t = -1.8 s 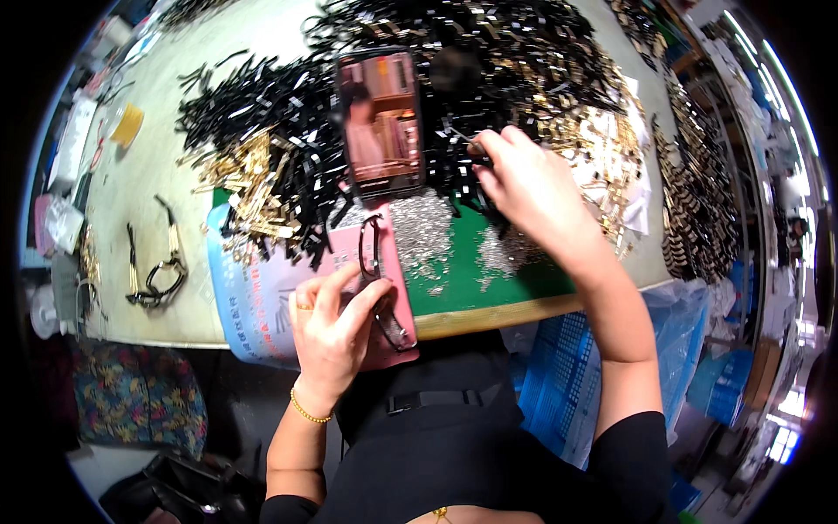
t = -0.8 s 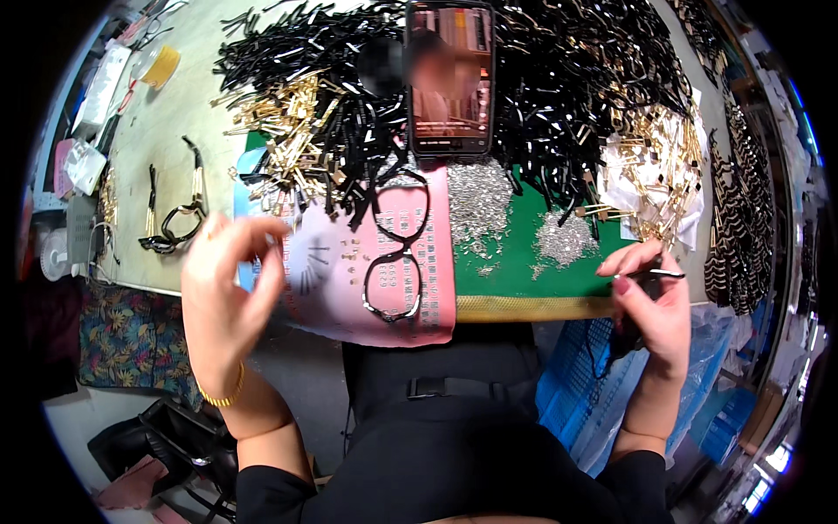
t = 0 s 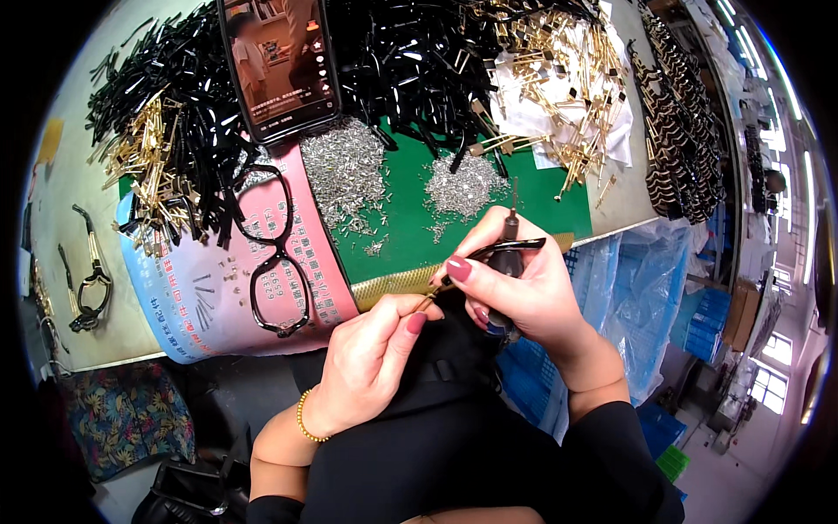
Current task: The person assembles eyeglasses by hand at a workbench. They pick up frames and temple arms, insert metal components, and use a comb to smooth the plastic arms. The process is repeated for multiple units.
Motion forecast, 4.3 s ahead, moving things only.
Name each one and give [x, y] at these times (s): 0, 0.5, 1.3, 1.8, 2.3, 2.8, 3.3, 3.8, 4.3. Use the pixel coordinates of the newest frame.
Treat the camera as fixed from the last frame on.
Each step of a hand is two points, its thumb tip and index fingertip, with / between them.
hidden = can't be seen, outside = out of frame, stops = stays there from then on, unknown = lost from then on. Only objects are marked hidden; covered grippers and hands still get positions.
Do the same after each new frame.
black electric screwdriver: [505, 269] [495, 259] [494, 276] [493, 289] [472, 306] [211, 197] [250, 132] [522, 270] [508, 262]
black and gold temple arm: [482, 253] [396, 239] [400, 204] [416, 209] [401, 234] [199, 305] [197, 306] [195, 307] [375, 394]
black and gold temple arm: hidden hidden hidden hidden hidden hidden [196, 150] [465, 252] [489, 235]
left hand: [420, 322]/[428, 311] [391, 305]/[394, 286] [391, 269]/[398, 251] [398, 273]/[398, 244] [358, 288]/[349, 255] [235, 319]/[232, 293] [150, 230]/[145, 222] [219, 280]/[207, 271] [425, 324]/[432, 303]
right hand: [450, 268]/[456, 264] [487, 268]/[475, 239] [485, 262]/[448, 228] [451, 280]/[421, 247] [443, 317]/[426, 253] [252, 224]/[237, 207] [193, 180]/[201, 162] [472, 287]/[459, 252] [454, 256]/[474, 247]

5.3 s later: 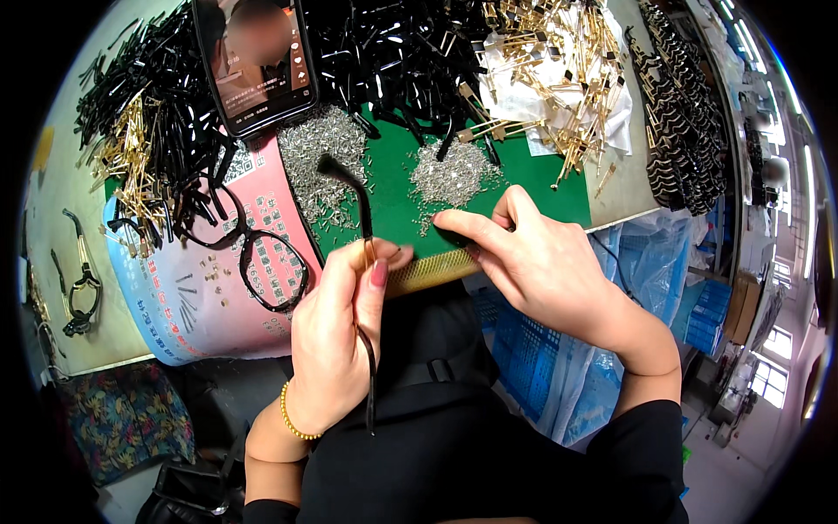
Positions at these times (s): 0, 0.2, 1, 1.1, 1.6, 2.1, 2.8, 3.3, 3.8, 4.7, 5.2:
black eyeglass frame front: [246, 234] [246, 234] [246, 234] [246, 234] [246, 234] [276, 276] [283, 275] [314, 339] [318, 335] stops
black electric screwdriver: [458, 237] [456, 237] [479, 294] [480, 293] [459, 303] [426, 253] [448, 250] [401, 267] [397, 259] [394, 258] [391, 253]
black and gold temple arm: [371, 373] [380, 339] [379, 361] [396, 352] [346, 375] [297, 396] [136, 245] [225, 226] [246, 234] [255, 222] [248, 214]
black and gold temple arm: [363, 206] [392, 183] [384, 211] [391, 213] [320, 243] [228, 231] [131, 219] [242, 208] [258, 223] [258, 204] [261, 192]
left hand: [378, 265]/[384, 246] [400, 245]/[400, 240] [378, 279]/[378, 259] [379, 279]/[375, 256] [313, 283]/[306, 262] [293, 305]/[293, 293] [198, 212]/[201, 185] [273, 245]/[273, 230] [288, 254]/[290, 242] [284, 249]/[284, 233] [283, 245]/[283, 230]
right hand: [485, 252]/[451, 221] [485, 251]/[448, 221] [434, 296]/[397, 246] [434, 297]/[401, 248] [444, 308]/[421, 264] [444, 268]/[401, 230] [452, 271]/[386, 244] [414, 286]/[336, 267] [410, 280]/[337, 264] [407, 281]/[341, 265] [401, 274]/[327, 256]

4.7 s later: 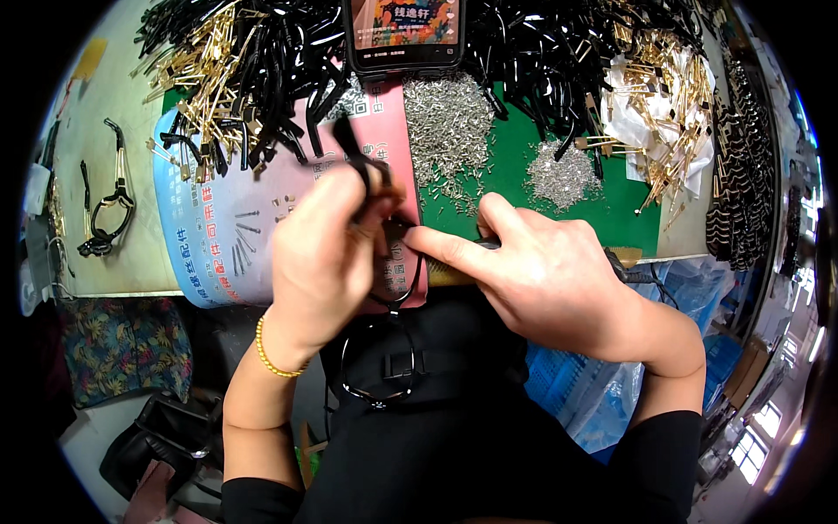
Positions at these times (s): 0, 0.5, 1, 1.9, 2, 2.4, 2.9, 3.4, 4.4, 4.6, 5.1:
black eyeglass frame front: [390, 308] [390, 308] [394, 308] [381, 240] [373, 219] [358, 210] [358, 210] [388, 176] stops
black electric screwdriver: [490, 244] [491, 239] [483, 237] [487, 203] [495, 200] [555, 244] [547, 239] [565, 251] [600, 276] stops
black and gold temple arm: [351, 170] [343, 160] [353, 175] [301, 120] [305, 110] [163, 247] [241, 311] [328, 364] [330, 391] [330, 392] [351, 316]
black and gold temple arm: [359, 152] [364, 140] [365, 160] [321, 100] [326, 74] [323, 34] [323, 34] [269, 51] [265, 60] [268, 61] [258, 69]
left hand: [376, 208]/[384, 190] [376, 203]/[382, 187] [381, 210]/[386, 193] [350, 142]/[357, 116] [341, 117]/[346, 84] [177, 248]/[198, 202] [309, 333]/[283, 334] [409, 306]/[386, 293] [394, 312]/[382, 307] [396, 313]/[382, 305] [383, 299]/[376, 285]
right hand: [495, 270]/[434, 238] [492, 261]/[425, 226] [478, 254]/[416, 219] [493, 223]/[480, 181] [510, 217]/[495, 176] [550, 263]/[497, 216] [533, 256]/[482, 209] [499, 303]/[432, 261] [489, 297]/[416, 270] stops

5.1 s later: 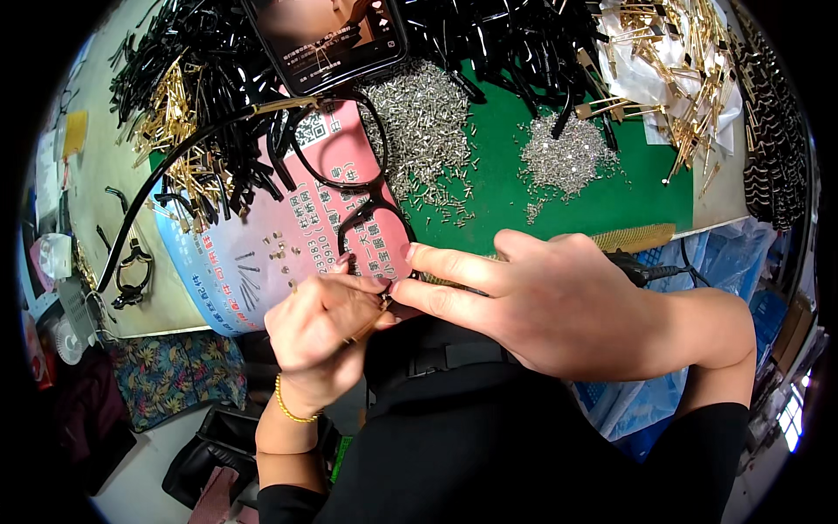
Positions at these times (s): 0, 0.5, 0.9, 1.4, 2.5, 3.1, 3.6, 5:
black eyeglass frame front: [367, 196] [369, 195] [373, 194] [196, 378] [129, 281] stops
black electric screwdriver: [625, 266] [623, 269] [613, 256] [528, 271] [614, 38] [646, 256] [627, 273] hidden
black and gold temple arm: [356, 338] [348, 395] [350, 397] [122, 362] [107, 247] stops
black and gold temple arm: [190, 141] [191, 140] [197, 141] [109, 286] [124, 204] stops
black and gold temple arm: hidden hidden hidden hidden hidden [560, 264] [559, 275] [480, 173]
left hand: [391, 312]/[375, 305] [400, 314]/[383, 304] [400, 312]/[385, 307] [161, 330]/[162, 304] [162, 219]/[152, 222] [499, 309]/[517, 268] [507, 311]/[528, 272] [446, 254]/[461, 230]
right hand: [502, 305]/[414, 286] [497, 309]/[430, 282] [467, 292]/[412, 267] [503, 282]/[482, 245] [604, 46]/[616, 36] [584, 257]/[589, 246] [580, 272]/[586, 262] [581, 245]/[542, 201]

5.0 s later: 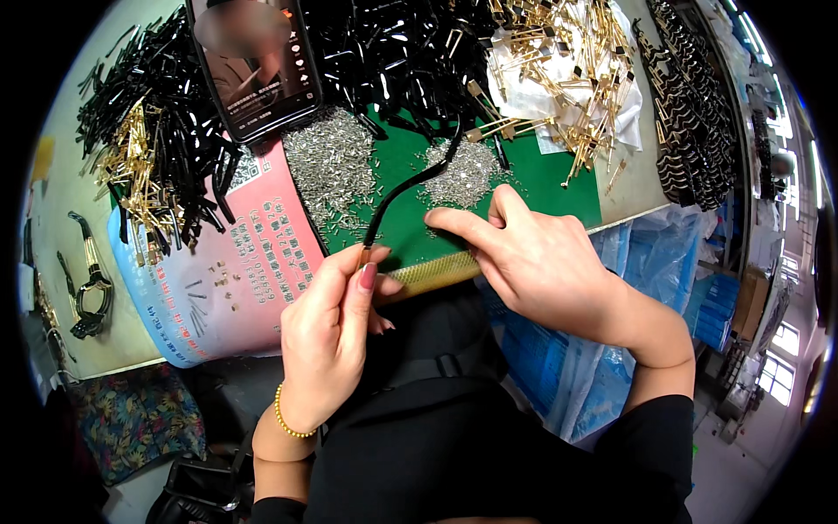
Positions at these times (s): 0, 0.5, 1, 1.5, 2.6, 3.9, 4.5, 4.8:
black electric screwdriver: hidden [484, 289] [353, 265] [262, 198] [508, 267] hidden [465, 294] [477, 290]
black and gold temple arm: [389, 199] [403, 195] [169, 255] hidden [347, 374] [276, 344] [301, 311] [365, 326]
black and gold temple arm: hidden hidden hidden hidden [481, 259] [322, 207] [372, 195] [389, 208]
left hand: [364, 270]/[377, 250] [379, 271]/[376, 237] [208, 286]/[185, 250] [158, 211]/[155, 224] [426, 317]/[446, 307] [342, 275]/[357, 261] [358, 266]/[370, 246] [368, 273]/[367, 236]
right hand: [488, 253]/[447, 218] [436, 288]/[407, 247] [343, 291]/[353, 255] [278, 219]/[287, 204] [450, 279]/[470, 259] [494, 258]/[455, 228] [437, 294]/[392, 247] [437, 291]/[405, 245]

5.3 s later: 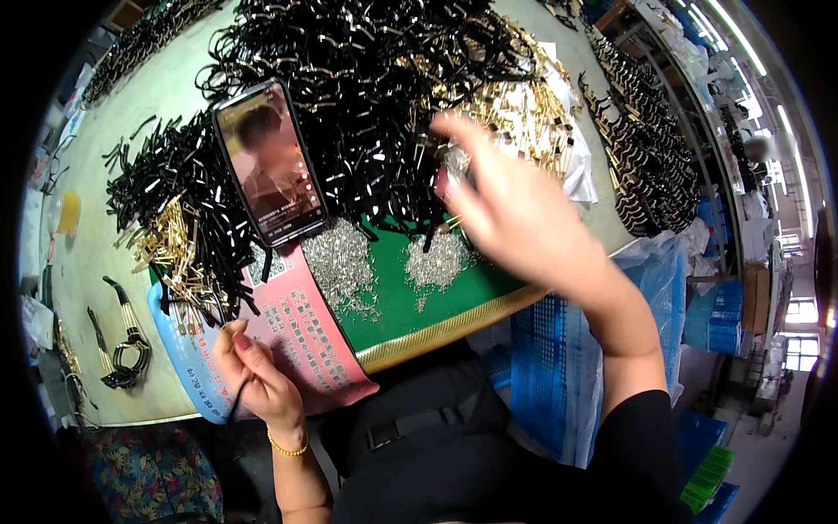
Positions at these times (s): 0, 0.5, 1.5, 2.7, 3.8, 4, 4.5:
black electric screwdriver: [456, 168] [451, 21] [454, 315] [406, 336] [395, 336] stops
black and gold temple arm: [238, 397] [244, 389] [285, 420] [271, 332] [265, 352] [322, 420] [279, 321]
black and gold temple arm: [220, 314] [205, 292] [255, 312] [271, 324] [272, 343] [328, 403] [288, 315]
black eyeglass frame front: hidden hidden [326, 359] [349, 397] stops
left hand: [237, 339]/[238, 317] [245, 328]/[239, 301] [296, 336]/[303, 318] [308, 335]/[311, 324] [307, 340]/[308, 328] [315, 344]/[319, 338] [310, 331]/[313, 328]
right hand: [448, 184]/[453, 133] [463, 38]/[464, 24] [447, 331]/[411, 312] [420, 353]/[357, 342] [406, 344]/[353, 341] [405, 346]/[352, 343] [406, 344]/[345, 335]

